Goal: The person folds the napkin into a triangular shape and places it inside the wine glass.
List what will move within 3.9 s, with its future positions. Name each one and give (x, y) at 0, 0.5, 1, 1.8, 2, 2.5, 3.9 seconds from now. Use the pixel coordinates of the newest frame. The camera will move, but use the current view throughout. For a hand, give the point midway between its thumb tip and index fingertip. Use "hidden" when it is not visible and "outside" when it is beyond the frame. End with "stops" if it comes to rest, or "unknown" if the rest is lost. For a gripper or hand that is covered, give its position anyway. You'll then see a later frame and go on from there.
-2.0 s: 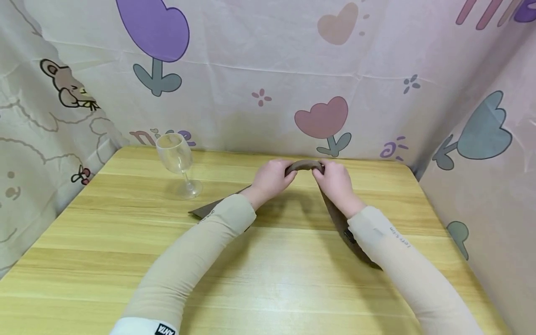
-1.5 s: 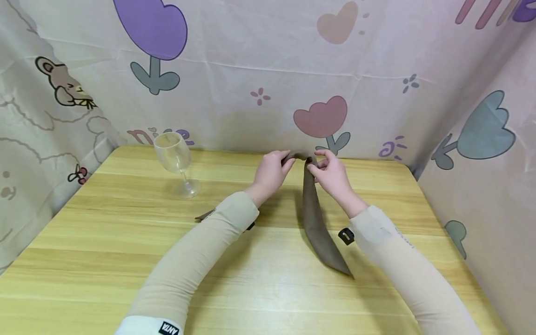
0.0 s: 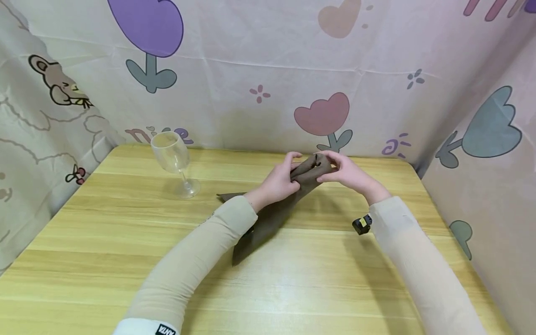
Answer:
brown cloth napkin: (289, 197) (294, 185) (299, 177) (304, 181) (304, 181) (325, 165) (345, 163)
left hand: (296, 169) (287, 192) (279, 188) (307, 175) (309, 175) (302, 145) (167, 158)
right hand: (312, 166) (323, 157) (334, 154) (313, 176) (313, 175) (316, 176) (325, 168)

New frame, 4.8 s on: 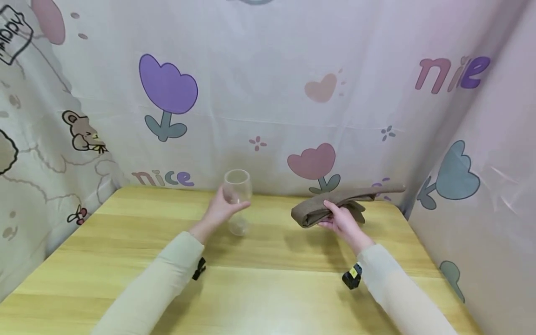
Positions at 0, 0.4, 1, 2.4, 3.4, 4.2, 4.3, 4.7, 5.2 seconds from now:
brown cloth napkin: (335, 200) (338, 200) (346, 197) (332, 147) (306, 145) (299, 155) (298, 156) (294, 158) (297, 161)
clear wine glass: (238, 198) (267, 208) (284, 211) (287, 208) (288, 208) (289, 207) (289, 207) (289, 206) (289, 202)
left hand: (233, 193) (264, 204) (280, 206) (287, 200) (284, 197) stops
right hand: (319, 205) (325, 204) (333, 196) (311, 160) (293, 168) (294, 171) stops

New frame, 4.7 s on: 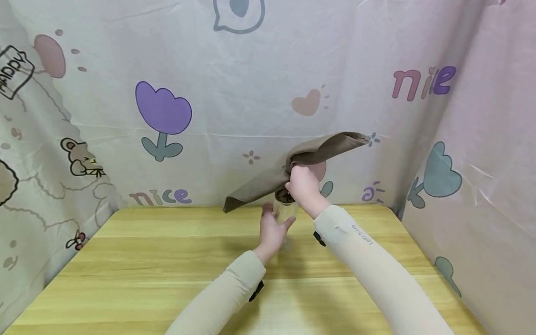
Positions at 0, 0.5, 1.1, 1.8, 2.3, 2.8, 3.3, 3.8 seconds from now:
brown cloth napkin: (287, 168) (290, 171) (289, 172) (288, 173) (288, 176) (288, 179) (286, 177) (286, 182)

